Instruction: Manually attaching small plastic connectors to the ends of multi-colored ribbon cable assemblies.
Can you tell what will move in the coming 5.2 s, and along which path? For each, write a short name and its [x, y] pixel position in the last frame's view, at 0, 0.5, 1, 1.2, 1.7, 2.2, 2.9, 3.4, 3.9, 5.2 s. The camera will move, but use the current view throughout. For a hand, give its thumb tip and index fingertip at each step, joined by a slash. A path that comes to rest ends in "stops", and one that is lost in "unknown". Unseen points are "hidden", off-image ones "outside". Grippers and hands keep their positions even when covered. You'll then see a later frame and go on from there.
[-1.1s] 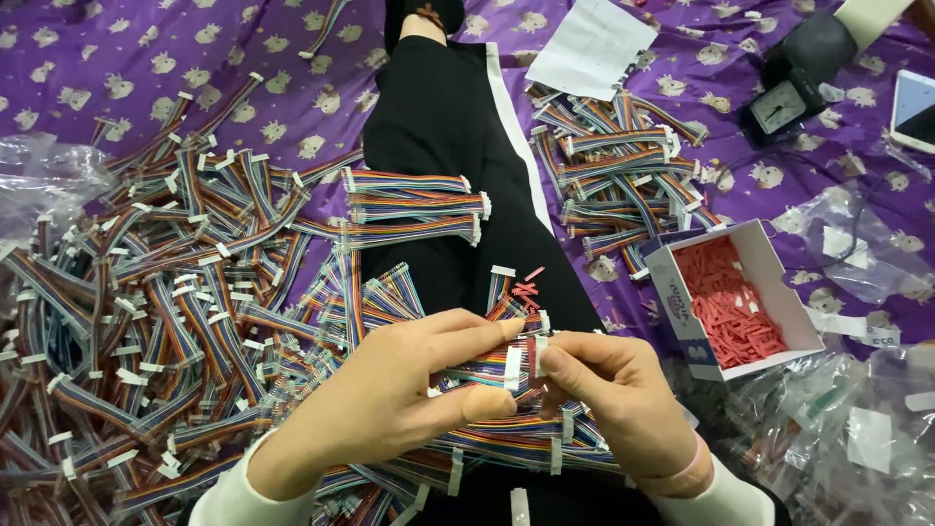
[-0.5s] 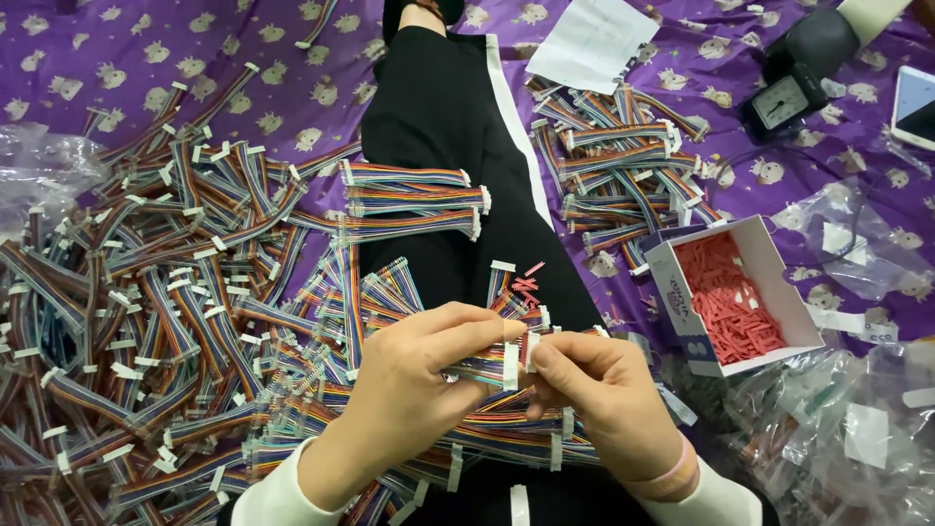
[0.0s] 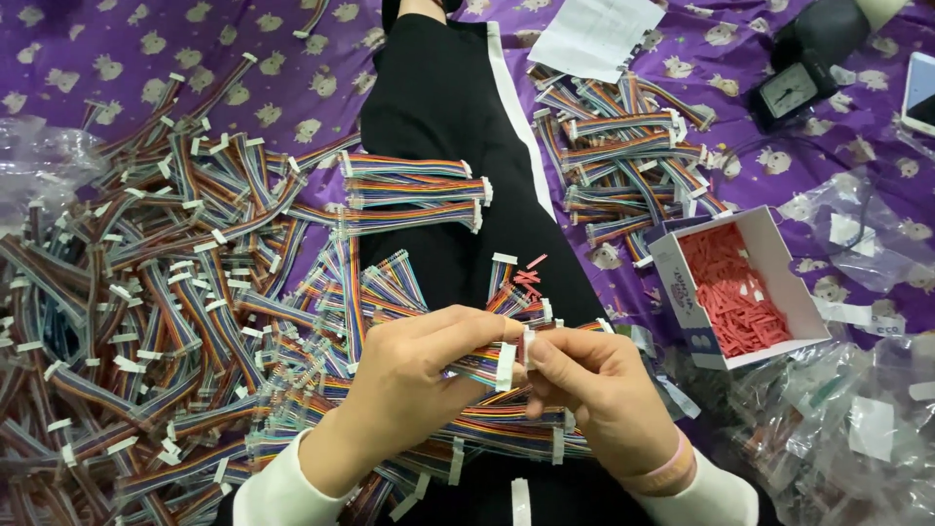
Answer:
small bunch of rainbow ribbon cables: [456, 362] [442, 364] [450, 365] [450, 361] [448, 359] [444, 361] [453, 382] [449, 363] [450, 366] [487, 252]
rainbow ribbon cable with white connector: [479, 351] [471, 349] [468, 356] [468, 355] [466, 354] [462, 358] [468, 364] [470, 355] [465, 358] [479, 400]
left hand: [502, 372]/[519, 334] [503, 414]/[503, 327] [503, 371]/[512, 341] [504, 371]/[513, 341] [500, 369]/[513, 349] [495, 383]/[513, 353] [479, 391]/[510, 347] [482, 389]/[505, 314] [499, 373]/[512, 344] [520, 265]/[519, 255]
right hand: [538, 347]/[511, 356] [546, 346]/[522, 352] [518, 364]/[498, 368] [521, 364]/[497, 362] [522, 366]/[496, 369] [518, 379]/[495, 382] [528, 372]/[503, 380] [534, 361]/[510, 365] [522, 363]/[498, 361] [552, 406]/[545, 385]

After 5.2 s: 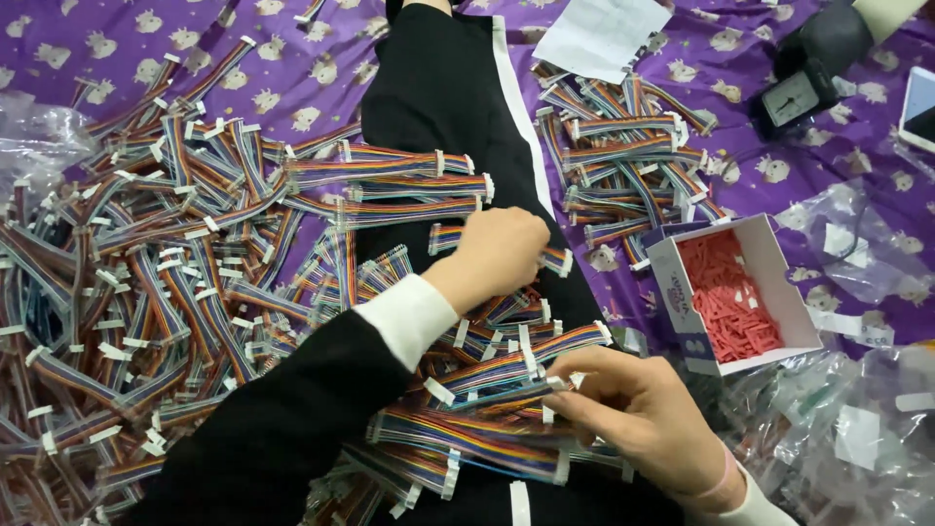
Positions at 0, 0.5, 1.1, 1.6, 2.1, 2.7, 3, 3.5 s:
small bunch of rainbow ribbon cables: [494, 247] [465, 202] [521, 365] [506, 381] [498, 364] [427, 275] [440, 280] [472, 254]
rainbow ribbon cable with white connector: hidden hidden hidden hidden hidden [477, 382] [514, 407] [539, 461]
left hand: [527, 262]/[526, 251] [524, 233]/[538, 207] [555, 386]/[620, 335] [501, 386]/[589, 342] [501, 366]/[552, 348] [468, 294]/[498, 267] [451, 300]/[468, 279] [499, 266]/[505, 257]

